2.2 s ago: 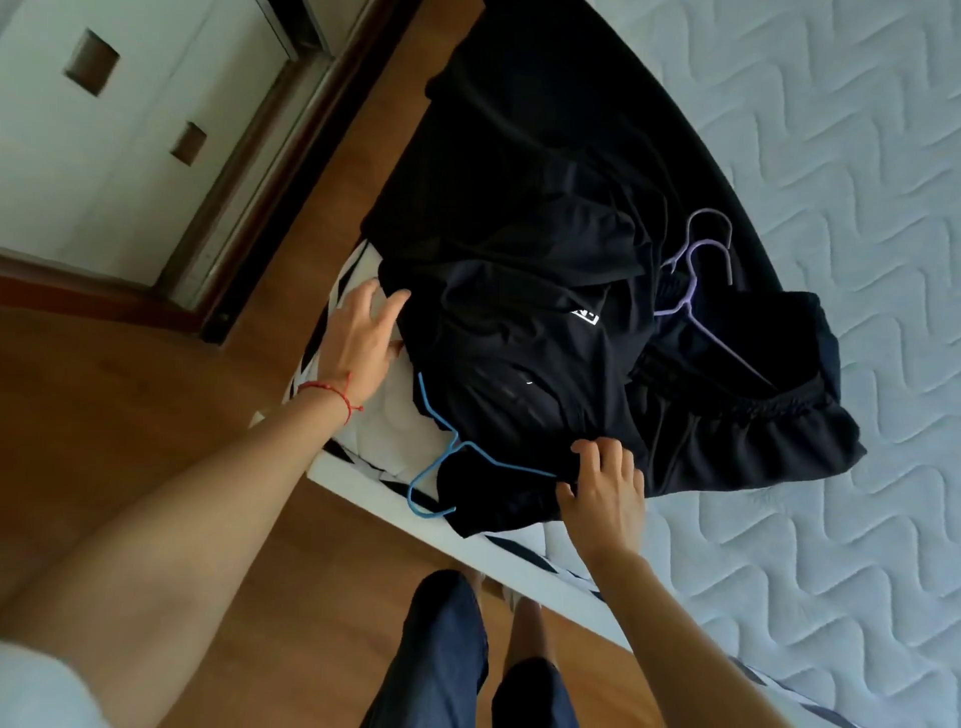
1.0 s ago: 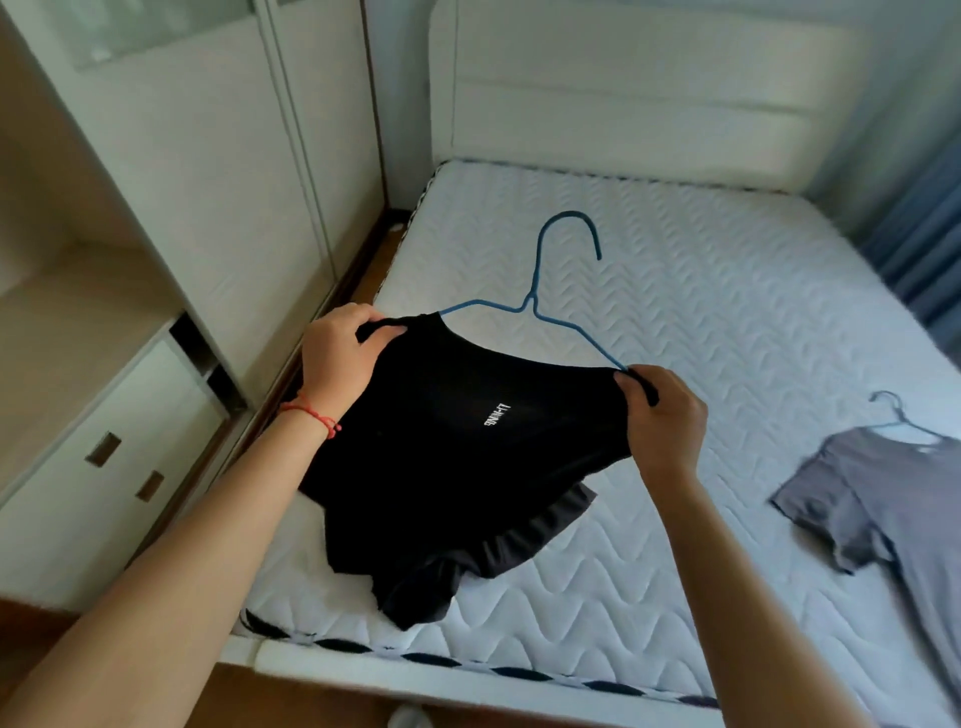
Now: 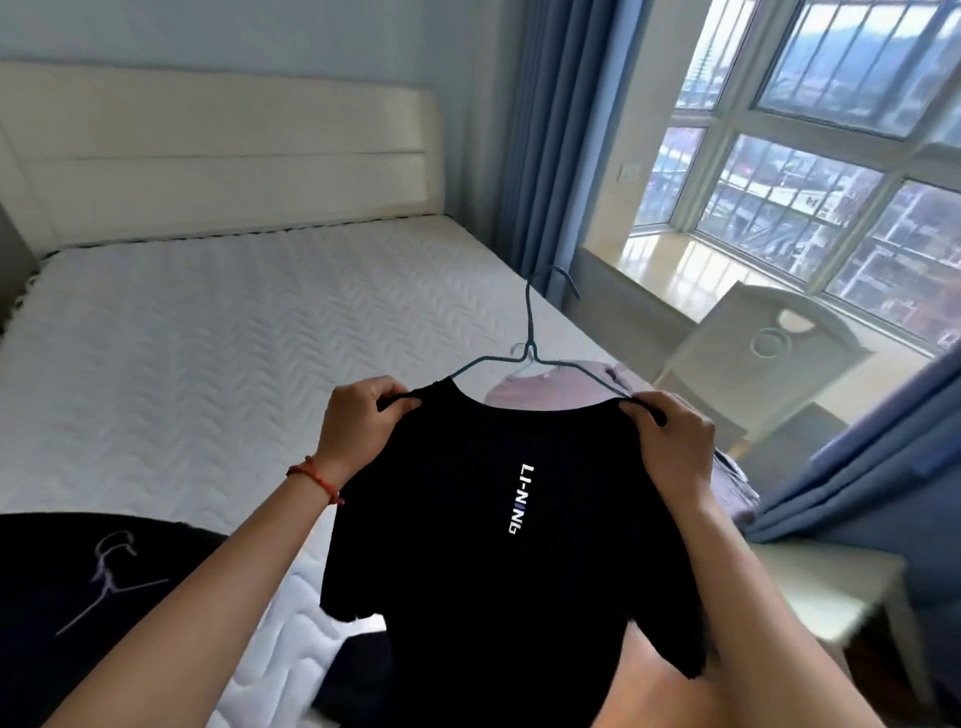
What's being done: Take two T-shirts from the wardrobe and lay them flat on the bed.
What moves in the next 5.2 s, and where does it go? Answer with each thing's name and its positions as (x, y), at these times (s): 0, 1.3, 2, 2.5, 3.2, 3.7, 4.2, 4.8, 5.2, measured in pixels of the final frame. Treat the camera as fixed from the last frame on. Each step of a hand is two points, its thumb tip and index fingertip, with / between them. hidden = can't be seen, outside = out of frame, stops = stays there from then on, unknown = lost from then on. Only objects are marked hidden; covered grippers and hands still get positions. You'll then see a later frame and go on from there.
black T-shirt on blue hanger: (510, 570) (474, 442) (462, 501) (466, 504) (465, 498) (465, 498) (463, 486) (456, 479) (462, 491)
left hand: (417, 397)/(410, 400) (406, 350)/(403, 352) (468, 459)/(454, 460) (467, 468)/(452, 459) (450, 471)/(434, 469) (359, 463)/(350, 465) (352, 445)/(351, 452) (312, 434)/(313, 432) (339, 460)/(342, 461)
right hand: (628, 400)/(623, 396) (495, 329)/(497, 334) (536, 402)/(536, 398) (554, 393)/(565, 402) (497, 413)/(499, 404) (465, 441)/(465, 431) stops

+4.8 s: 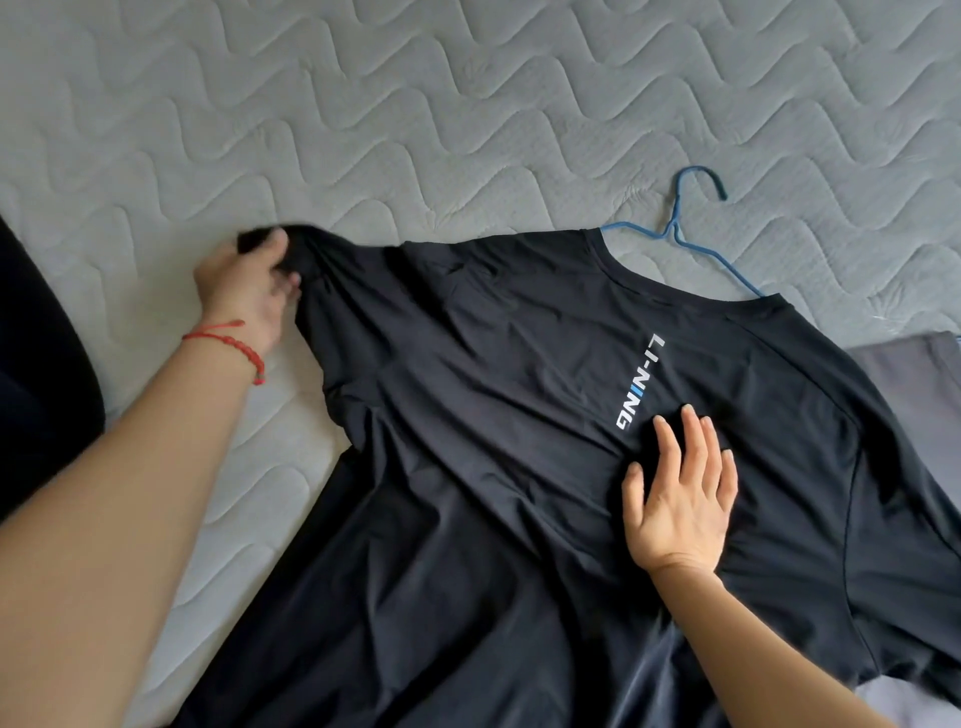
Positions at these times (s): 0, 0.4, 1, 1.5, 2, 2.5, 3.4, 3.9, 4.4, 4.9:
black T-shirt on blue hanger: (556, 518) (562, 519) (559, 531) (565, 529) (558, 537) (543, 534) (549, 559) (547, 566) (545, 553) (550, 552)
left hand: (290, 235)/(283, 233) (339, 322)/(335, 333) (273, 388)/(283, 361) (264, 407)/(266, 436) (289, 529)/(269, 586) (291, 675)/(274, 669) outside outside outside outside
right hand: (638, 459)/(666, 417) (637, 458)/(665, 418) (638, 460)/(666, 419) (636, 461)/(665, 418) (650, 558)/(680, 503) outside outside outside outside outside

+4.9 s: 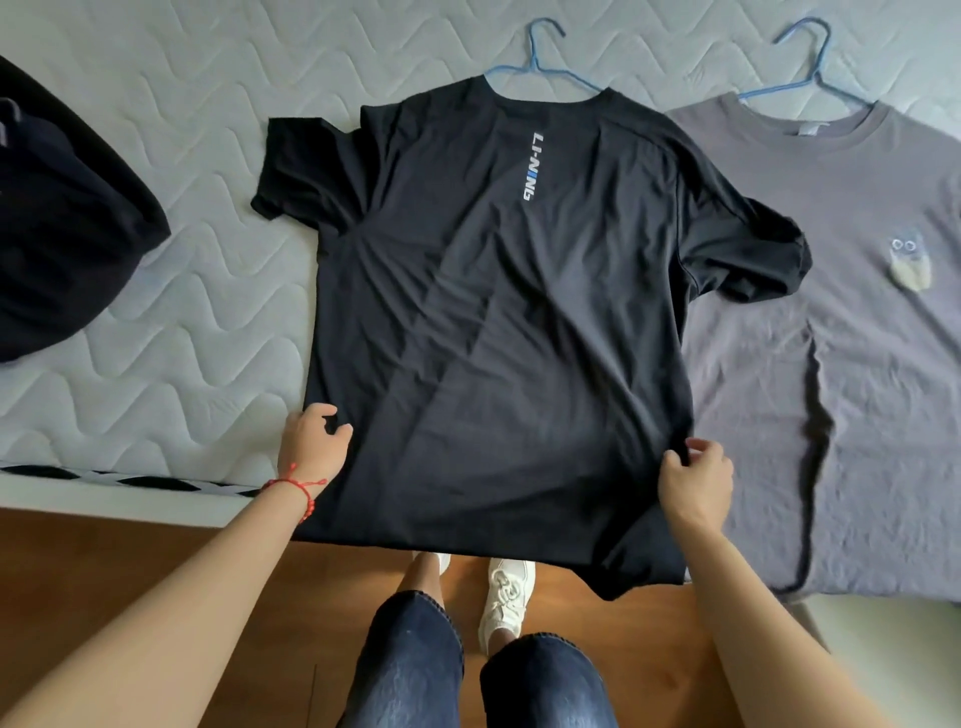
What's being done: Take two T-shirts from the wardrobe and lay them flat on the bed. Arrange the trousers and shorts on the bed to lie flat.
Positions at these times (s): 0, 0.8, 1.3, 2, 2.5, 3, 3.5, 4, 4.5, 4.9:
black T-shirt on blue hanger: (503, 323) (527, 289) stops
black trousers on purple hanger: (63, 263) (63, 263) (63, 263) (63, 263) (63, 263) (52, 318) outside outside hidden hidden
left hand: (345, 423)/(332, 408) outside outside outside outside outside outside outside unknown
right hand: (676, 453)/(692, 444) (507, 635)/(506, 666) (199, 678)/(180, 676) outside outside (54, 224)/(81, 184) outside/(22, 214) outside unknown

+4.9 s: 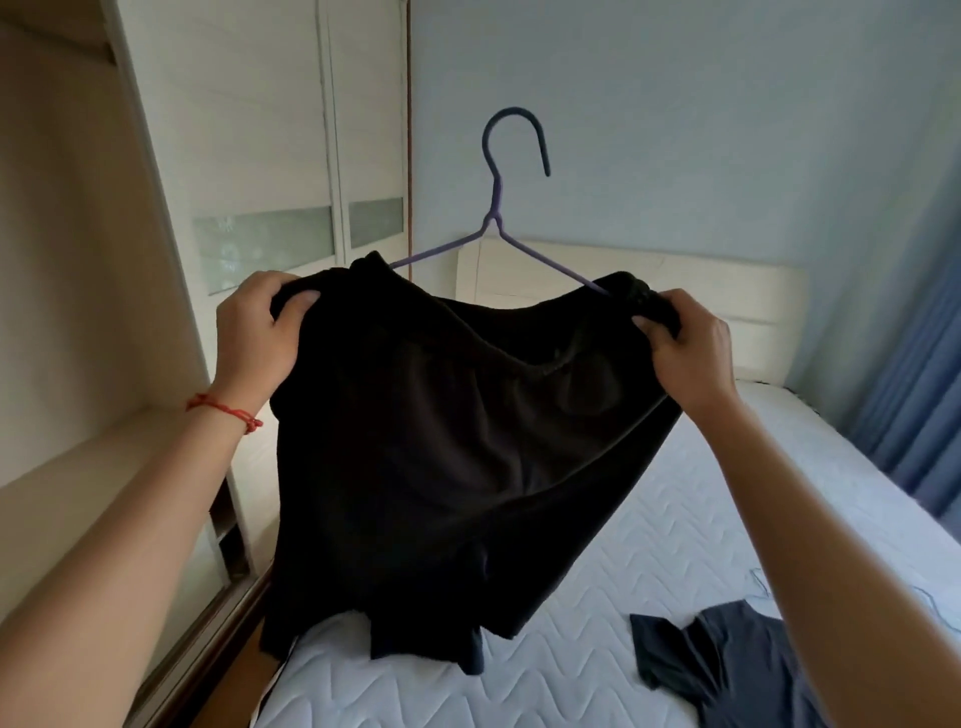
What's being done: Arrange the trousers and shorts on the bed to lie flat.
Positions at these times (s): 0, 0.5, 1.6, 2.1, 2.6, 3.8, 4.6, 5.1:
black trousers on purple hanger: (451, 465) (689, 559) (731, 677) (709, 671) (684, 675) (666, 705) (665, 716) outside
left hand: (306, 286)/(306, 285) (486, 197)/(465, 190) (605, 477)/(605, 479) (599, 547)/(593, 546) (597, 564)/(583, 551) outside outside outside
right hand: (643, 316)/(643, 307) outside (847, 529)/(852, 527) (752, 577)/(756, 577) (731, 591)/(742, 578) outside outside outside

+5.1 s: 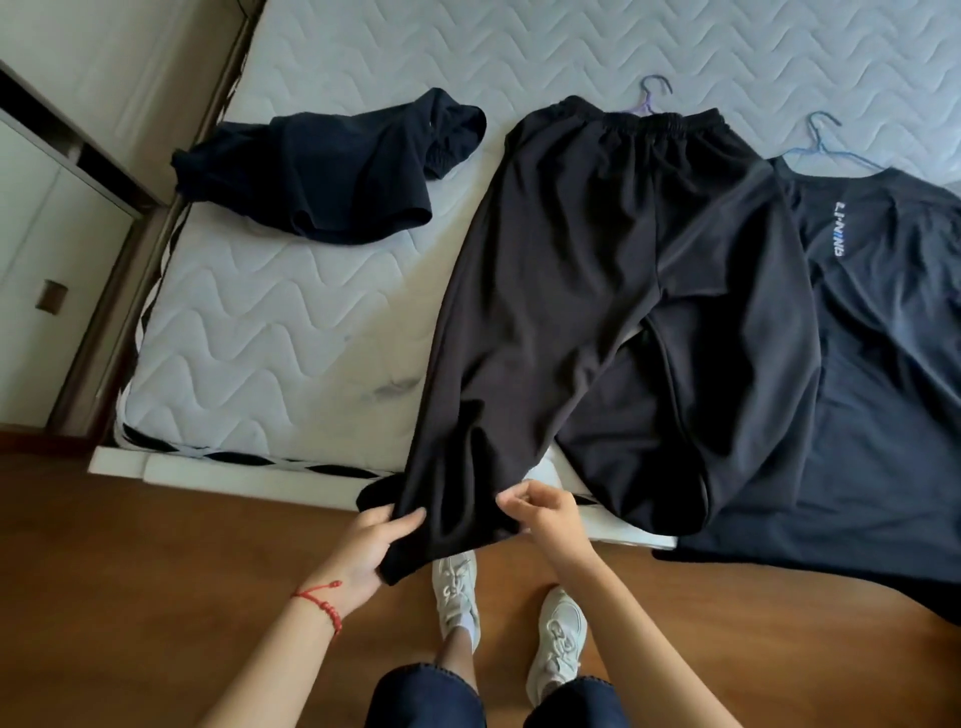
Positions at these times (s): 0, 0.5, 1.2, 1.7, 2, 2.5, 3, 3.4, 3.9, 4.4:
black trousers on purple hanger: (631, 315) (636, 322) (649, 296) (641, 294) (656, 288) (613, 297) (622, 306) (636, 317) (616, 299) (616, 299)
left hand: (428, 514)/(444, 504) (404, 519)/(426, 514) (601, 487)/(597, 481) (721, 485)/(699, 493) (701, 393)/(714, 402) (662, 418)/(642, 419) (684, 411)/(679, 415) (694, 607)/(684, 586) (597, 700)/(601, 699) (407, 700)/(417, 722)
right hand: (498, 500)/(506, 507) (523, 518)/(509, 531) (786, 469)/(767, 459) (785, 461)/(787, 465) (838, 395)/(822, 397) (723, 389)/(718, 386) (792, 402)/(766, 407) (861, 635)/(855, 631) outside (662, 679)/(658, 680)

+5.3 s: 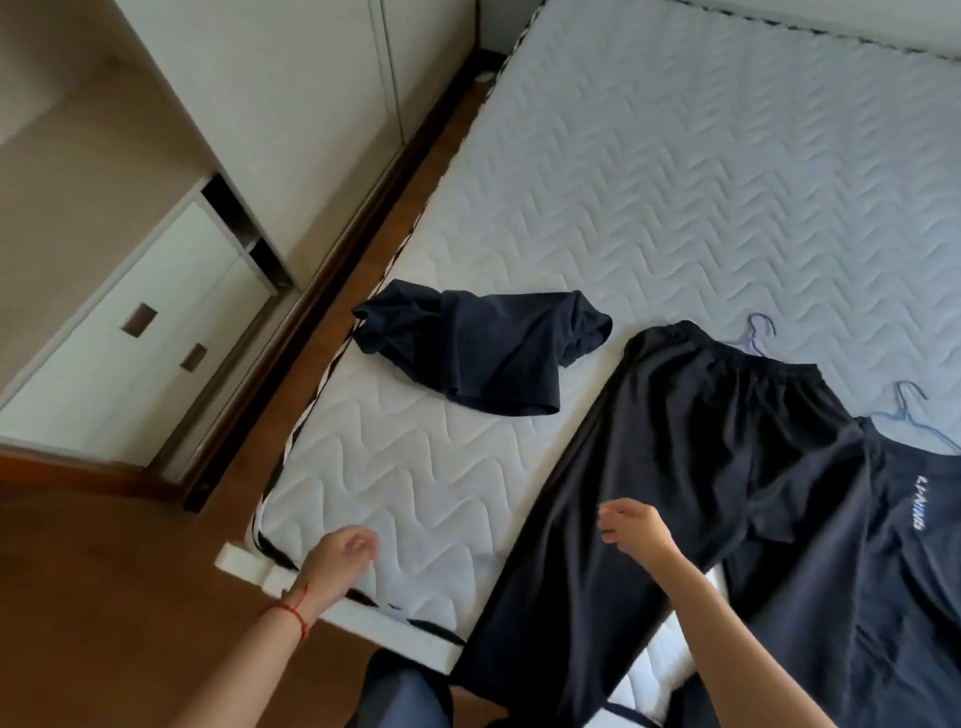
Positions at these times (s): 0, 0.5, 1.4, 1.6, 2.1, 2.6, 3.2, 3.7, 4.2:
navy shorts on purple hanger: (480, 345) (480, 345) (456, 412) (439, 438) (453, 433) (458, 442) (453, 438) (470, 456) outside
left hand: (381, 540)/(382, 545) (404, 349)/(398, 364) (365, 410)/(361, 413) (343, 424)/(352, 426) (362, 424)/(362, 417) (385, 412)/(391, 392) (400, 399)/(396, 395) (359, 370)/(362, 371) (354, 349)/(357, 280)
right hand: (602, 516)/(595, 516) (555, 371)/(567, 375) (548, 407)/(543, 404) (554, 414)/(550, 415) (544, 454)/(540, 463) (544, 491)/(544, 457) (541, 477)/(553, 455) (605, 466)/(623, 421) outside

